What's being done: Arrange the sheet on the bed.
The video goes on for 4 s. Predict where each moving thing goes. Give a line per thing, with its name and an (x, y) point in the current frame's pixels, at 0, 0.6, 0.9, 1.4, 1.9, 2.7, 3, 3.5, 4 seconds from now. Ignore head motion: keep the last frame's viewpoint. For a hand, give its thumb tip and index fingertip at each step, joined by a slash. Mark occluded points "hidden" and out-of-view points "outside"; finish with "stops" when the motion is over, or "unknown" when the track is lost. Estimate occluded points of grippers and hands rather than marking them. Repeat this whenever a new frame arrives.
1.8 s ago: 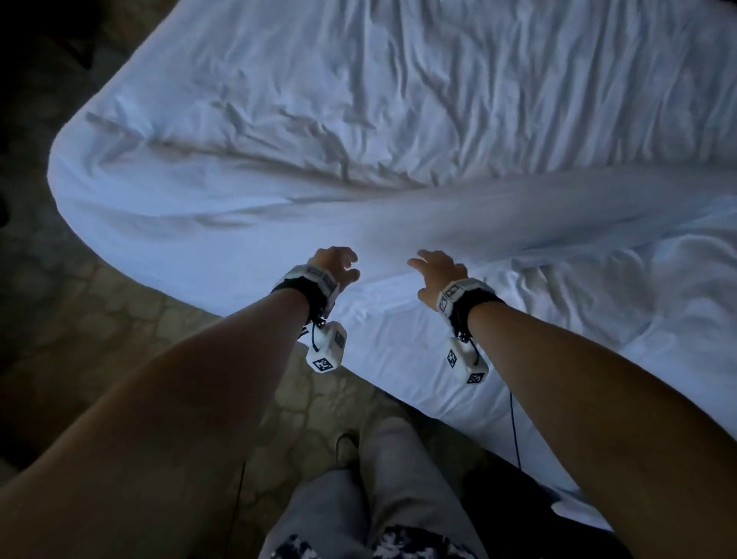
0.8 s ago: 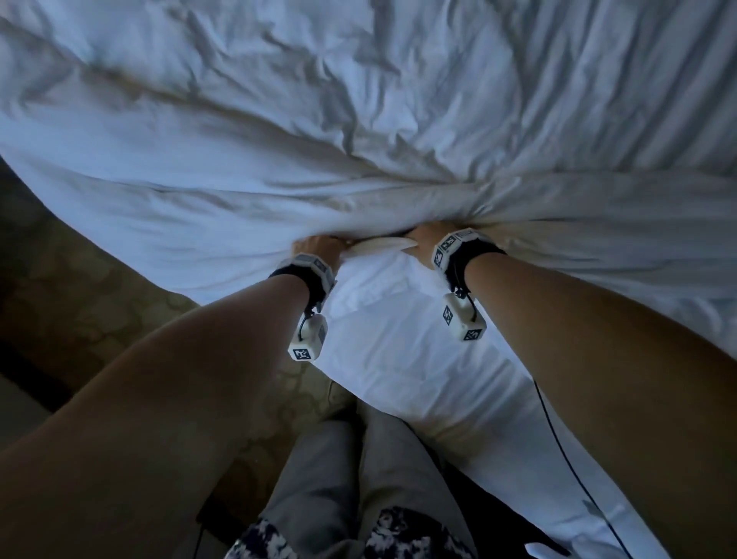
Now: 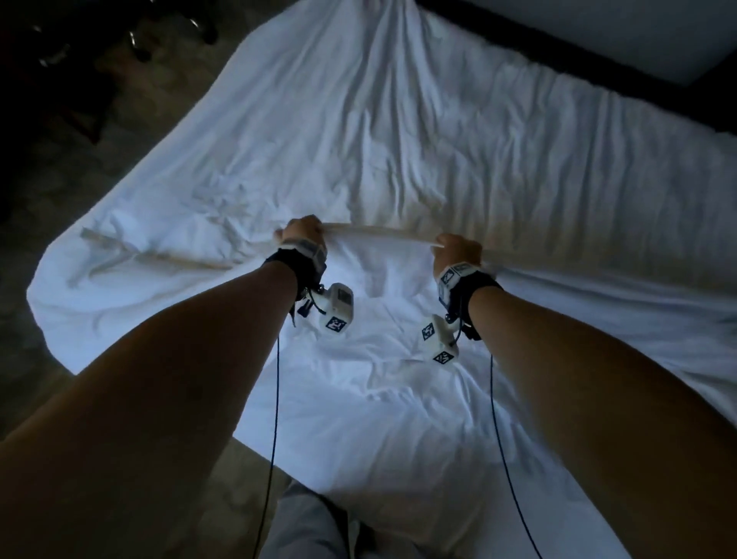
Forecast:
white quilt: (438, 231) (455, 176) (467, 177) (466, 191) (466, 191) (466, 191) (466, 191) (242, 247) (210, 174)
left hand: (314, 234)/(319, 230) (398, 53)/(407, 57) (428, 104)/(424, 97) (427, 179)/(417, 159) (241, 264)/(226, 234) (62, 345)/(61, 326) (130, 365)/(126, 333) (196, 342)/(195, 311) (68, 255)/(82, 257)
right hand: (433, 256)/(443, 247) (507, 100)/(504, 99) (508, 124)/(499, 135) (491, 190)/(487, 175) (328, 281)/(327, 247) (146, 346)/(144, 316) (191, 369)/(164, 329) (208, 323)/(199, 305) (135, 265)/(124, 251)

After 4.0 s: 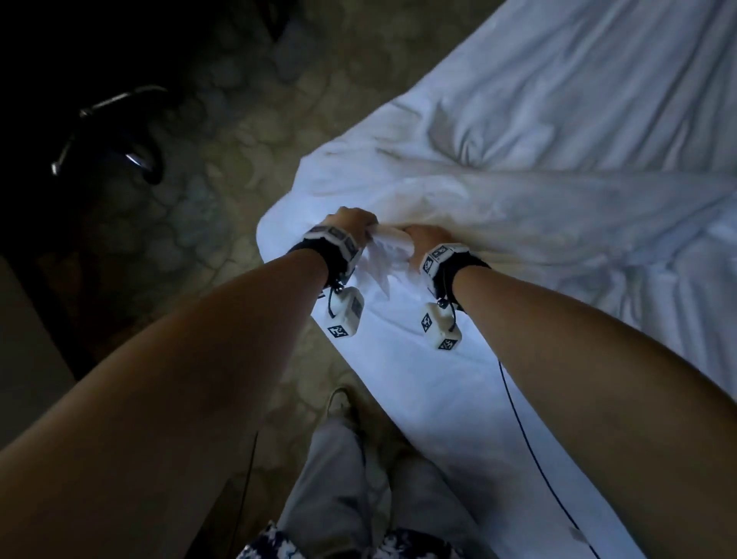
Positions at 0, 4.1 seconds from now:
white quilt: (576, 196) (560, 21)
left hand: (363, 233)/(368, 236) outside
right hand: (410, 258)/(394, 234) (380, 19)/(373, 49)

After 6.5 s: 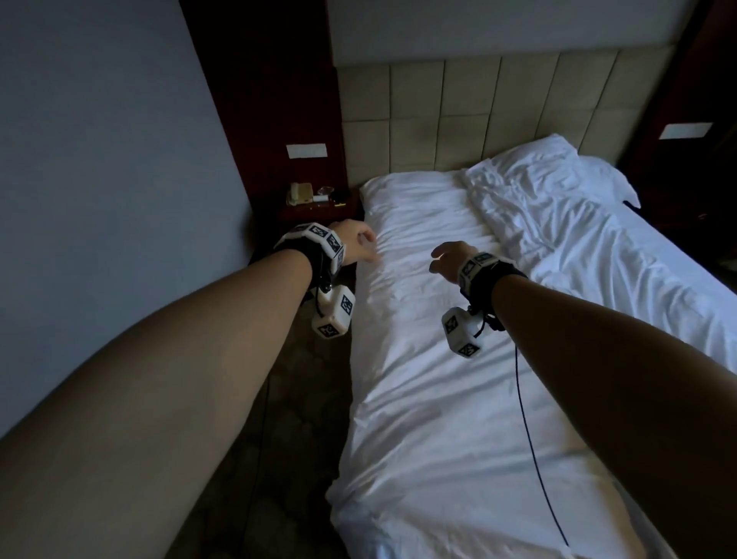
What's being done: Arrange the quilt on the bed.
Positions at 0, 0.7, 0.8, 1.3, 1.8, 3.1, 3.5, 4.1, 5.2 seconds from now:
white quilt: (507, 311) (507, 311) (507, 311) (507, 311) (507, 311) (507, 311) (507, 311) (494, 198) (487, 191)
left hand: (379, 257)/(374, 241) (293, 166)/(297, 157) (297, 160)/(301, 151) (326, 110)/(329, 104) (371, 104)/(376, 99) (460, 138)/(471, 135) (467, 172)/(483, 169) (473, 183)/(477, 187) (460, 179)/(472, 179)
right hand: (429, 264)/(432, 256) (337, 178)/(347, 172) (337, 172)/(347, 165) (358, 125)/(366, 120) (396, 119)/(404, 116) (472, 153)/(482, 154) (474, 187)/(492, 179) (480, 197)/(484, 195) (462, 193)/(476, 192)

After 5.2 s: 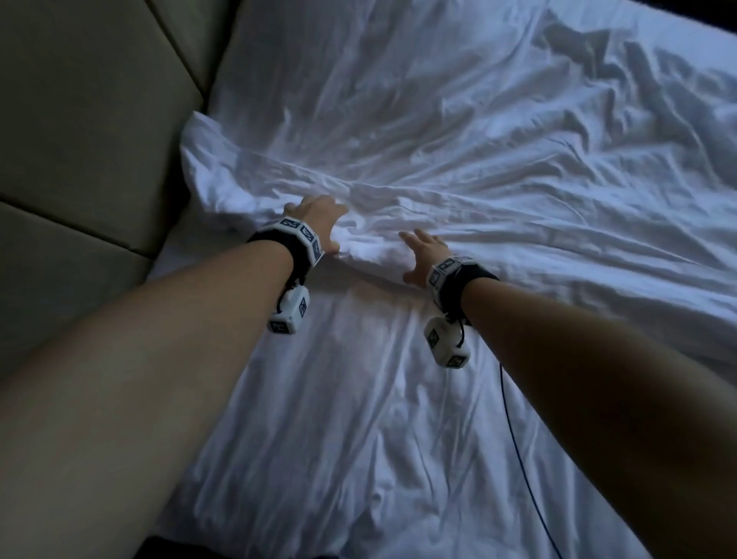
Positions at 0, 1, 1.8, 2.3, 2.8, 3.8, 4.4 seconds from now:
white quilt: (484, 231) (543, 305) (705, 386) (705, 386) outside outside outside
left hand: (336, 246)/(344, 208) (532, 300)/(520, 282) (668, 404)/(668, 360) outside outside outside outside
right hand: (402, 278)/(404, 230) (609, 322)/(600, 303) outside/(729, 393) outside outside outside outside

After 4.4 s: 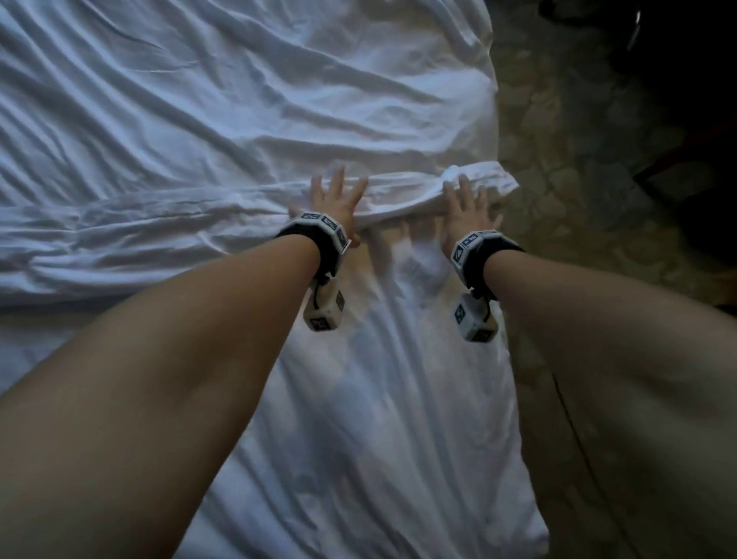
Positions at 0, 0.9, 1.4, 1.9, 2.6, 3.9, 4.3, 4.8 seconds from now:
white quilt: (265, 219) (252, 233) (202, 299) (197, 353) (303, 483) outside hidden outside
left hand: (355, 243)/(367, 177) (351, 244)/(346, 229) (340, 332)/(345, 293) (359, 443)/(356, 397) outside/(416, 507) outside unknown
right hand: (445, 226)/(446, 182) (448, 239)/(444, 229) (450, 332)/(439, 298) (490, 464)/(480, 417) outside/(520, 500) outside unknown

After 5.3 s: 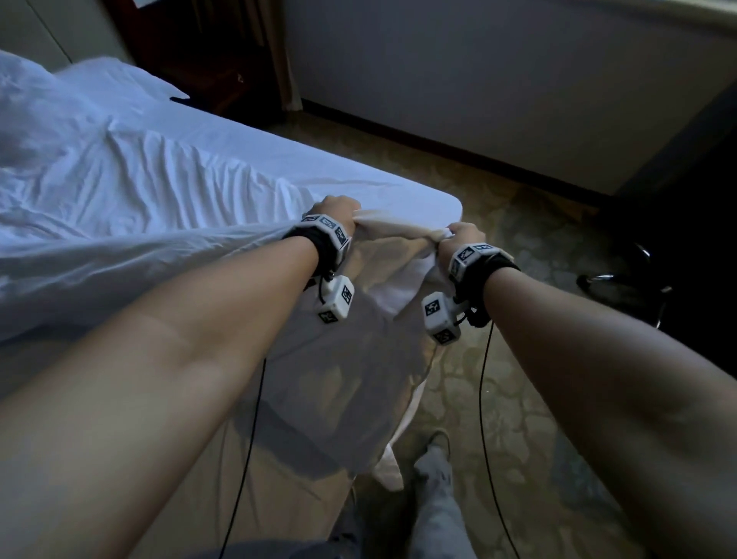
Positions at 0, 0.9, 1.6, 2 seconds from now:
white quilt: (173, 231) (301, 235) (244, 237) (133, 267)
left hand: (347, 225)/(350, 229) (394, 249)/(395, 250) (369, 259)/(364, 240) (324, 288)/(313, 261)
right hand: (446, 233)/(441, 243) (416, 264)/(420, 261) (398, 259)/(398, 249) (358, 289)/(358, 273)

